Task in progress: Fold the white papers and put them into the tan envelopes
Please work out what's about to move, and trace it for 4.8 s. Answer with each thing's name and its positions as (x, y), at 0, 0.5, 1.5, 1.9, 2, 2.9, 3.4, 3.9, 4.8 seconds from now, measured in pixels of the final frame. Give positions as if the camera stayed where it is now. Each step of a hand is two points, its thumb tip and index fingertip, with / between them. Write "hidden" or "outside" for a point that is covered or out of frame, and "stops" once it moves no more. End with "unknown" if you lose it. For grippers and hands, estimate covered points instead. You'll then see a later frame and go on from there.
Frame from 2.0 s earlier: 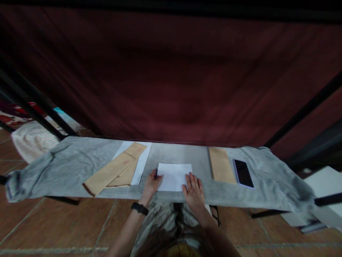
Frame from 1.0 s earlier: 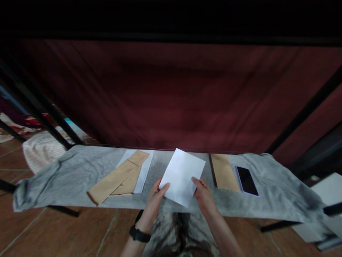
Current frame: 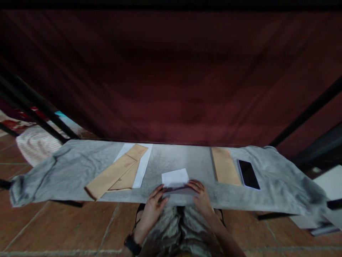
white paper sheet: (177, 186) (176, 180) (174, 182) (176, 181) (176, 181) (178, 170) (176, 175) (177, 180) (176, 179)
left hand: (165, 199)/(168, 192) (166, 189)/(165, 189) (172, 191)/(172, 178) (177, 187)/(175, 176) (184, 187)/(181, 176) (178, 172)/(181, 170) (170, 180)/(166, 174) (179, 188)/(178, 177) (181, 182)/(180, 172)
right hand: (193, 195)/(187, 185) (190, 183)/(189, 176) (181, 183)/(180, 174) (187, 183)/(187, 173) (189, 184)/(187, 174) (189, 175)/(186, 170) (189, 179)/(190, 174) (189, 185)/(187, 178) (185, 187)/(184, 177)

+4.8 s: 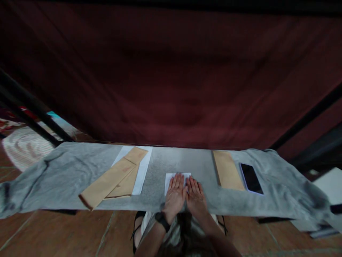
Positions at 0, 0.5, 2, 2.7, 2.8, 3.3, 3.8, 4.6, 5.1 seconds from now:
left hand: (183, 187)/(182, 177) (172, 186)/(174, 174) (174, 190)/(171, 179) (172, 190)/(169, 178) (175, 188)/(172, 178) (170, 181)/(169, 172) (171, 183)/(171, 181) (165, 187)/(166, 173) (174, 193)/(178, 182)
right hand: (187, 192)/(186, 181) (178, 185)/(178, 176) (186, 185)/(188, 175) (185, 197)/(187, 184) (186, 197)/(188, 185) (186, 197)/(186, 185) (185, 197)/(186, 183) (198, 186)/(196, 181) (186, 200)/(183, 188)

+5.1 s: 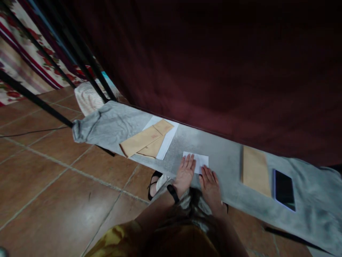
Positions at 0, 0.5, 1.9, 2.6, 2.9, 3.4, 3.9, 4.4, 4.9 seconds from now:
left hand: (191, 169)/(197, 161) (200, 174)/(201, 163) (191, 164)/(191, 153) (209, 169)/(211, 161) (208, 165)/(209, 156) (192, 161)/(193, 150) (191, 162)/(190, 151) (205, 164)/(205, 155) (189, 164)/(187, 153)
right hand: (202, 179)/(201, 168) (201, 180)/(200, 170) (205, 165)/(206, 157) (204, 178)/(204, 169) (204, 178)/(204, 168) (205, 178)/(204, 167) (205, 178)/(204, 168) (205, 178)/(204, 168) (207, 174)/(203, 166)

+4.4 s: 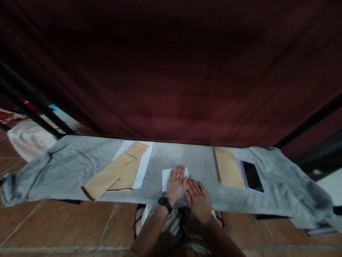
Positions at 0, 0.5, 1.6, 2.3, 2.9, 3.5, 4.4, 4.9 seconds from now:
left hand: (186, 178)/(184, 169) (170, 183)/(167, 172) (176, 185)/(167, 172) (189, 182)/(187, 171) (167, 183)/(162, 172) (168, 184)/(165, 174) (168, 181)/(164, 170) (172, 176)/(171, 169)
right hand: (188, 193)/(186, 183) (189, 188)/(185, 180) (188, 196)/(184, 184) (188, 201)/(183, 190) (189, 194)/(185, 185) (182, 194)/(181, 183) (183, 195)/(182, 183) (182, 181)/(180, 175)

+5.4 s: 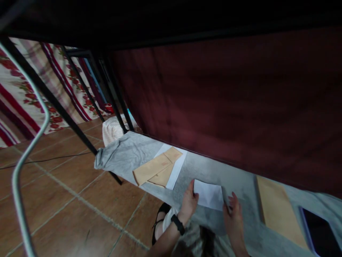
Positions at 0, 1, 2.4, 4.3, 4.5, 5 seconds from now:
white paper sheet: (208, 195) (214, 191) (214, 191) (214, 191) (214, 191) (210, 193)
tan envelope: (152, 169) (149, 176) (208, 198) (210, 216) (202, 211) (185, 204)
left hand: (200, 198)/(197, 181) (146, 170)/(141, 174) (216, 226)/(214, 227) (204, 232)/(216, 207) (203, 221)/(215, 204) (187, 212)/(189, 189)
right hand: (223, 203)/(228, 194) (210, 210)/(207, 197) (234, 211)/(229, 208) (232, 218)/(224, 217) (226, 211)/(217, 208) (219, 198)/(222, 196)

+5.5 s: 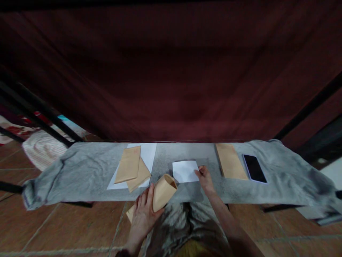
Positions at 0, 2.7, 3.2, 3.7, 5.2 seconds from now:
tan envelope: (153, 200) (180, 168) (183, 168) stops
left hand: (159, 206)/(152, 185) (163, 191)/(157, 182) (188, 189)/(182, 180) (178, 182)/(177, 171) (192, 164)/(190, 155)
right hand: (195, 169)/(196, 171) (199, 176)/(197, 175) (195, 182)/(194, 179) (195, 182)/(196, 174) (197, 187)/(193, 181)

